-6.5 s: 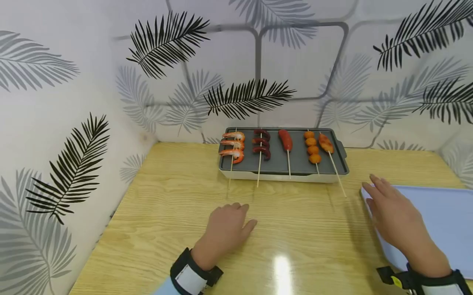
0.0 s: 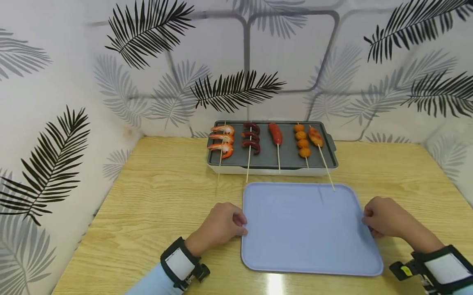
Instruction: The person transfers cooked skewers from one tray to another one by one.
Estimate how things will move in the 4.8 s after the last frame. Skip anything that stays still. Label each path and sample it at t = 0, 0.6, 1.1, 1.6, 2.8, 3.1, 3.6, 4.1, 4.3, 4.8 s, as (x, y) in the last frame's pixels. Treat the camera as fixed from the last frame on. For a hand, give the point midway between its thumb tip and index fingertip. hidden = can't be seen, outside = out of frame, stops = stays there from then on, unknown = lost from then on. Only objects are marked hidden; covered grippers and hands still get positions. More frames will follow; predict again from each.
light blue plastic tray: (307, 228) (281, 229) (277, 228) stops
chicken wing skewer: (318, 142) (318, 142) (318, 142) (318, 142) (318, 142) (318, 142) (317, 142) (318, 143) (317, 144) (324, 168)
left hand: (247, 223) (223, 223) (219, 219) stops
right hand: (356, 217) (333, 218) (329, 217) (336, 205) (327, 159) (326, 155) (315, 158) (315, 160) (315, 162) (321, 188)

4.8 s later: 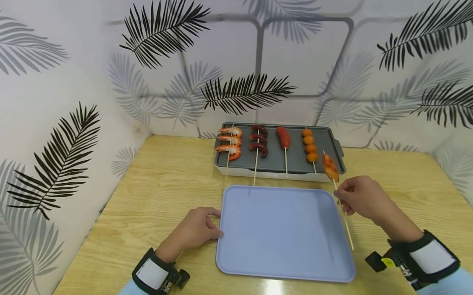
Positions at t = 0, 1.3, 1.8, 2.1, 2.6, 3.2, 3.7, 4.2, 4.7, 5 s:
chicken wing skewer: (333, 174) (328, 212) stops
right hand: (329, 193) (326, 228) (326, 230) (333, 213) (317, 166) (311, 162) (311, 162) (309, 159) (313, 158) (317, 163)

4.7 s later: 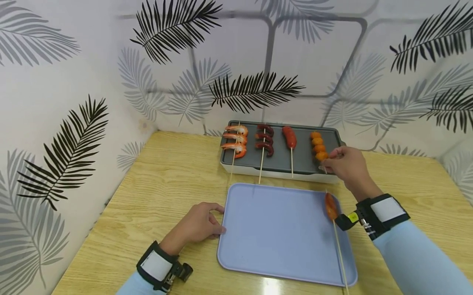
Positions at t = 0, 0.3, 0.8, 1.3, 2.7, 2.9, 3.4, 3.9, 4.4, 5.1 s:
orange meatball skewer: (319, 148) (322, 150) (328, 172) (325, 205) (315, 226) stops
right hand: (320, 159) (323, 164) (329, 190) (328, 223) (315, 240) (314, 238) (313, 239) (313, 240) (330, 232) (340, 229)

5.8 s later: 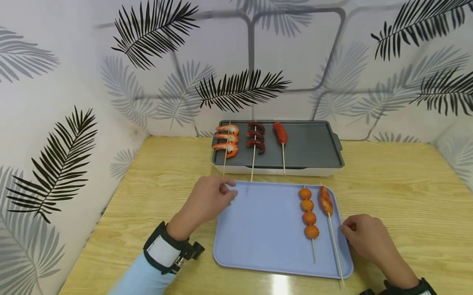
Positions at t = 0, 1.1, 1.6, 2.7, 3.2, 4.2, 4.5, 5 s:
red sausage skewer: (282, 138) (282, 138) (284, 138) (290, 135) (297, 152) (289, 208) (291, 210) (291, 211)
left hand: (238, 187) (283, 146) (282, 149) (290, 152) (296, 172) (288, 225) stops

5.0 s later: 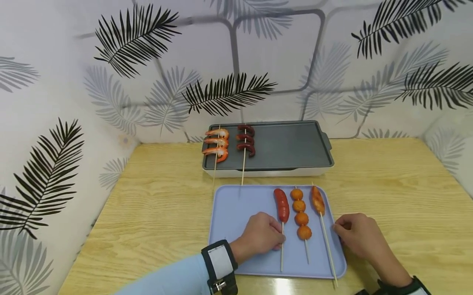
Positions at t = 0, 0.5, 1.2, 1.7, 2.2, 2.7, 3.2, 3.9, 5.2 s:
dark red octopus tentacle skewer: (245, 146) (245, 146) (245, 146) (245, 146) (246, 146) (248, 146) (249, 147) (251, 178) (257, 212)
left hand: (281, 230) (280, 231) (246, 190) (244, 174) (248, 173) (249, 174) (250, 174) (251, 213) (258, 250)

